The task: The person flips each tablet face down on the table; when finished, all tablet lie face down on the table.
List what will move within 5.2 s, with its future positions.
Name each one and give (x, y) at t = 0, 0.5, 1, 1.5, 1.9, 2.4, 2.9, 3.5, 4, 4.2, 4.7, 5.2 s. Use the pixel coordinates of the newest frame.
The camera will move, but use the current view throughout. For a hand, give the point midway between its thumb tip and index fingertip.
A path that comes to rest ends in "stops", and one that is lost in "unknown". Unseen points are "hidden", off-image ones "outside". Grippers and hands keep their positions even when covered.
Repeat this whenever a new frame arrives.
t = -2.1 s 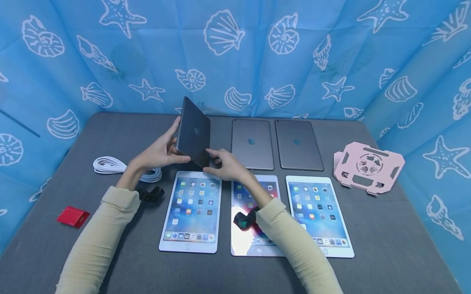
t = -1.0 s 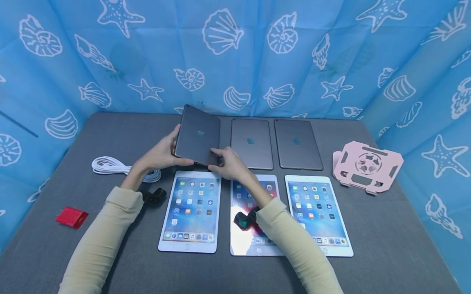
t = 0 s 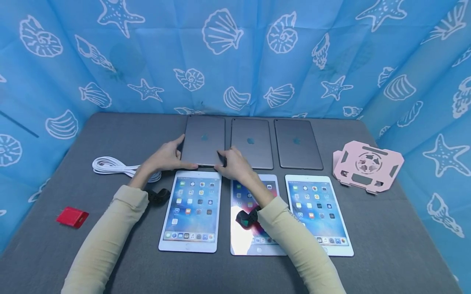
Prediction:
left hand: (194, 149) (195, 151) (195, 151) (195, 151) (200, 151) (240, 160) (286, 181) (297, 193) (297, 190) stops
right hand: (220, 158) (222, 158) (221, 160) (222, 161) (233, 168) (270, 187) (312, 210) (343, 236) stops

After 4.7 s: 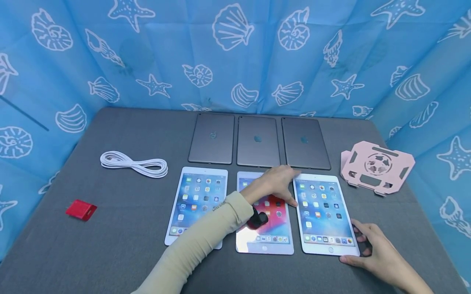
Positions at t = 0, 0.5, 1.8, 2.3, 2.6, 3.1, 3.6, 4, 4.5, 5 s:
white and gold tablet with blue wallpaper: (325, 213) (324, 212) (328, 211) (332, 207) (330, 205) (321, 204) (313, 202) (309, 203) (316, 208) (321, 213)
left hand: (305, 188) (304, 188) (305, 188) (312, 187) (324, 190) (327, 181) (318, 175) (313, 175) (305, 182) (302, 188)
right hand: (351, 239) (350, 238) (347, 204) (355, 194) (347, 192) (333, 188) (322, 202) (318, 202) (329, 205) (334, 208)

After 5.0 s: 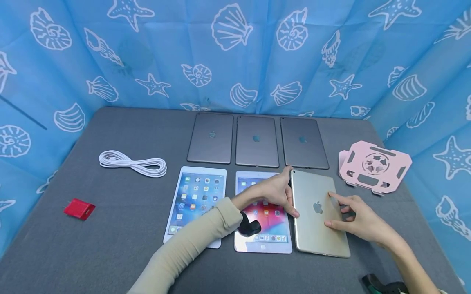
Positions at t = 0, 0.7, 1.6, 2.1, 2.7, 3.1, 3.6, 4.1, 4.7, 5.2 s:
left hand: (300, 187) (302, 190) (262, 181) (240, 180) (245, 186) (248, 188) (248, 188) (249, 189) (251, 188) (253, 188)
right hand: (332, 207) (335, 207) (309, 186) (287, 180) (286, 183) (284, 185) (284, 187) (287, 187) (287, 180) (289, 178)

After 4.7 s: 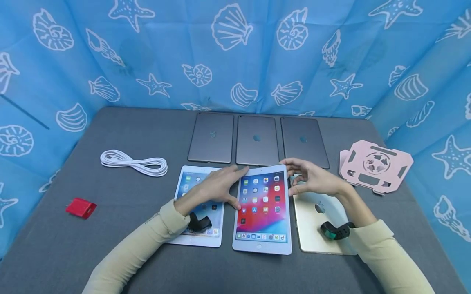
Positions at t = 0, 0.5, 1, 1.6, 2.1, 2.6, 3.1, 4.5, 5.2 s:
white and gold tablet with red wallpaper: (263, 208) (264, 208) (268, 205) (274, 202) (275, 201) (268, 201) (259, 200) (259, 208) (261, 210)
left hand: (251, 187) (254, 188) (258, 187) (268, 187) (275, 178) (276, 164) (265, 167) (246, 181) (247, 186)
right hand: (287, 179) (289, 178) (289, 173) (286, 167) (283, 165) (275, 171) (268, 180) (275, 185) (278, 187)

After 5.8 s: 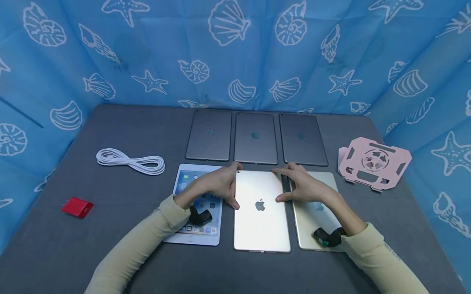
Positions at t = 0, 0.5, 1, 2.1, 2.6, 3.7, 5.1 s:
left hand: (247, 186) (247, 186) (248, 186) (188, 172) (191, 178) stops
right hand: (277, 185) (277, 185) (276, 179) (248, 168) (231, 177) (225, 178) (226, 181)

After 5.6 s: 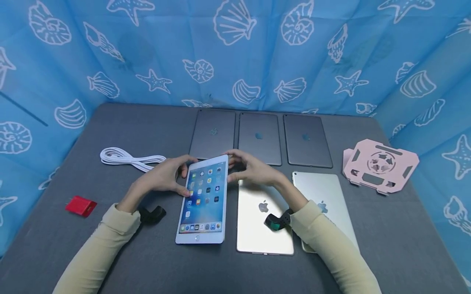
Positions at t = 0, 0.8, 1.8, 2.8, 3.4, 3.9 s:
white and gold tablet with blue wallpaper: (204, 200) (209, 198) (220, 194) (214, 193) (206, 193) (199, 194)
left hand: (199, 177) (207, 177) (221, 177) (219, 152) (211, 154) (196, 156)
right hand: (229, 168) (231, 164) (231, 156) (221, 160) (219, 171) (218, 175)

